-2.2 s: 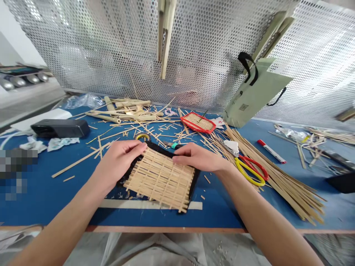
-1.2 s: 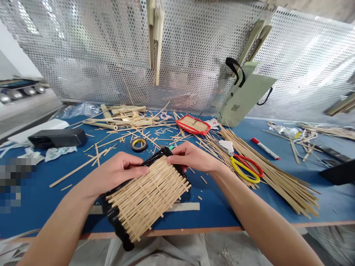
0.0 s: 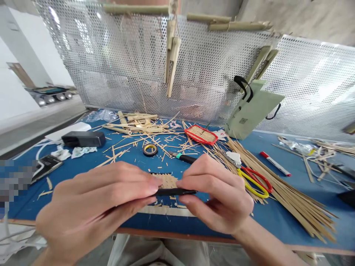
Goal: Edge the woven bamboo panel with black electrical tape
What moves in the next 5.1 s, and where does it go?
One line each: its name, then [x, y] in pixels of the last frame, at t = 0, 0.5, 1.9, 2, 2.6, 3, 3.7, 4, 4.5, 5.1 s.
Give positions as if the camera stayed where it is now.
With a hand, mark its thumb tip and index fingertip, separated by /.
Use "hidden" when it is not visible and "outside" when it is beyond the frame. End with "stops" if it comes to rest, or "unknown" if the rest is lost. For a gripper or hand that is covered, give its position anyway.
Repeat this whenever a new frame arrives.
woven bamboo panel with black edging: [164, 186] [167, 223] [164, 209] stops
roll of black electrical tape: [150, 149] [150, 149] [154, 149] [155, 149] [176, 160] [174, 160] [173, 165] [171, 166] [170, 170] [182, 172]
left hand: [150, 194]/[167, 186] [160, 186]/[162, 176] [152, 154]/[153, 155] [154, 153]/[154, 155] [172, 168]/[174, 170] [173, 168]/[174, 170] [170, 168]/[177, 173] [170, 171]/[165, 175] [182, 169]/[182, 159] [178, 170]/[181, 163]
right hand: [180, 201]/[176, 193] [185, 191]/[188, 180] [182, 154]/[181, 159] [181, 154]/[181, 158] [186, 162]/[184, 164] [185, 162]/[182, 165] [192, 160]/[190, 163] [189, 163]/[189, 165] [182, 159]/[186, 162] [184, 154]/[188, 158]

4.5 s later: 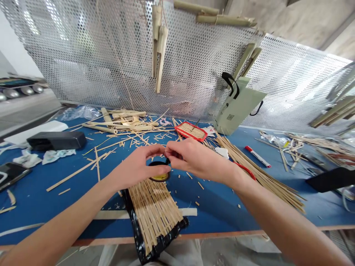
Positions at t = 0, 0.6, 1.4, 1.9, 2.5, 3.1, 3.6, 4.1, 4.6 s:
roll of black electrical tape: [159, 171] [172, 172] [161, 178] [151, 186] [155, 182] [148, 173] [142, 175] [143, 175] [148, 169]
red and yellow handled scissors: [246, 171] [246, 171] [246, 171] [246, 171] [246, 171] [236, 172] [247, 169] [215, 177] [204, 173]
left hand: [172, 169]/[172, 158] [168, 170]/[171, 162] [170, 173]/[167, 164] [160, 180]/[164, 174] [165, 165]/[168, 168] [158, 155]/[157, 161] [154, 150]/[153, 156] [152, 151]/[153, 155] [150, 150]/[153, 155]
right hand: [172, 158]/[176, 161] [173, 152]/[178, 157] [166, 159]/[170, 163] [164, 161]/[168, 165] [173, 159]/[170, 157] [239, 175]/[236, 171] [244, 170]/[245, 165] [209, 191]/[204, 167] [193, 185]/[194, 164]

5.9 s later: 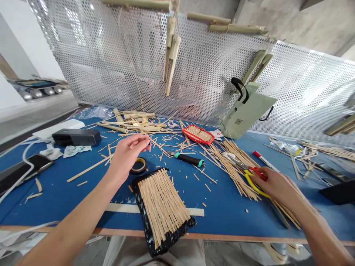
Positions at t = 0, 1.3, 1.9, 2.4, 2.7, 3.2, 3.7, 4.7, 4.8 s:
woven bamboo panel with black edging: [163, 206] [166, 206] [167, 208] [167, 203] [170, 194] [173, 193] [172, 195] [174, 200] [176, 200]
short piece of black tape: [149, 144] [172, 147] [163, 157] [164, 155] [168, 151] [172, 146] [170, 150] [173, 152] [176, 150]
left hand: [152, 139]/[152, 141] [164, 177]/[154, 171] [156, 173]/[158, 173] [155, 168]/[160, 169] [161, 165]/[163, 171] [162, 166]/[166, 169] [170, 166]/[165, 176] [171, 170]/[164, 182] [172, 168]/[166, 180]
right hand: [250, 174]/[254, 175] [177, 164]/[175, 149] [170, 175]/[165, 159] [167, 172]/[167, 158] [168, 170]/[171, 154] [170, 169]/[175, 150] [171, 172]/[174, 153] [172, 166]/[177, 153] [173, 164]/[180, 152]

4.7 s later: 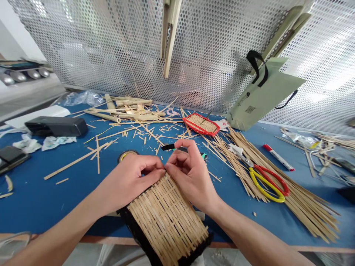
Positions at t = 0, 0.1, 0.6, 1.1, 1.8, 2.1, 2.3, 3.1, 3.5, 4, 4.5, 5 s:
woven bamboo panel with black edging: [164, 218] [167, 219] [162, 214] [154, 217] [142, 227] [141, 228] [140, 227] [142, 226] [143, 227] [140, 224] [142, 226] [143, 228]
short piece of black tape: [168, 147] [172, 145] [167, 145] [177, 140] [165, 172] [165, 173] [166, 175] [163, 174] [164, 173] [160, 174] [162, 178] [165, 182]
left hand: [165, 169]/[156, 183] [167, 167]/[159, 181] [162, 172]/[147, 186] [160, 172]/[146, 191] [157, 178]/[147, 197] [156, 178]/[146, 197] [158, 179]/[148, 198] [153, 178]/[142, 198] [158, 182]/[140, 200] [154, 178]/[139, 200] [158, 181]/[139, 204] [164, 181]/[150, 199]
right hand: [166, 165]/[173, 148] [168, 162]/[177, 147] [166, 168]/[173, 149] [178, 159]/[184, 143] [170, 177]/[167, 177] [170, 177]/[168, 178] [170, 179]/[170, 179] [169, 177]/[167, 178] [168, 177]/[163, 151] [169, 179]/[160, 187] [168, 182]/[159, 183] [167, 182]/[169, 191]

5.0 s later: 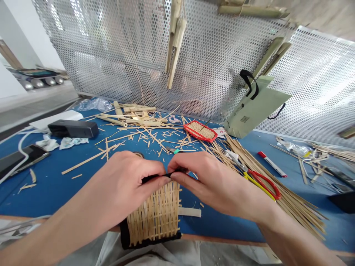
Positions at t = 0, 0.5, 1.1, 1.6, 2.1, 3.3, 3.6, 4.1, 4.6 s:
woven bamboo panel with black edging: [151, 208] [151, 204] [157, 208] [164, 212] [163, 200] stops
red and yellow handled scissors: [259, 182] [259, 182] [259, 182] [259, 182] hidden [209, 185] [207, 185] [205, 182] [218, 176]
short piece of black tape: [169, 175] [166, 169] [166, 167] [168, 167] [162, 160] [160, 160] [161, 162] [161, 162] [156, 162]
left hand: [168, 175]/[156, 189] [165, 170]/[162, 179] [163, 171]/[146, 185] [165, 174]/[147, 185] [161, 165]/[156, 173] [158, 166]/[147, 180] [159, 166]/[150, 180] [159, 168]/[153, 180] [158, 166]/[151, 176]
right hand: [170, 175]/[172, 182] [170, 170]/[169, 178] [166, 181]/[172, 189] [167, 180]/[171, 189] unknown

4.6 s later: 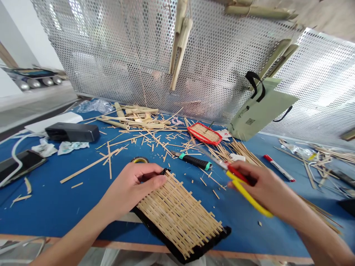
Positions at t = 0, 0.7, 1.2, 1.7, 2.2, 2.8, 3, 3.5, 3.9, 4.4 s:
red and yellow handled scissors: [237, 188] [254, 178] stops
left hand: [168, 175]/[160, 186] [172, 175]/[165, 177] [171, 174]/[169, 180] stops

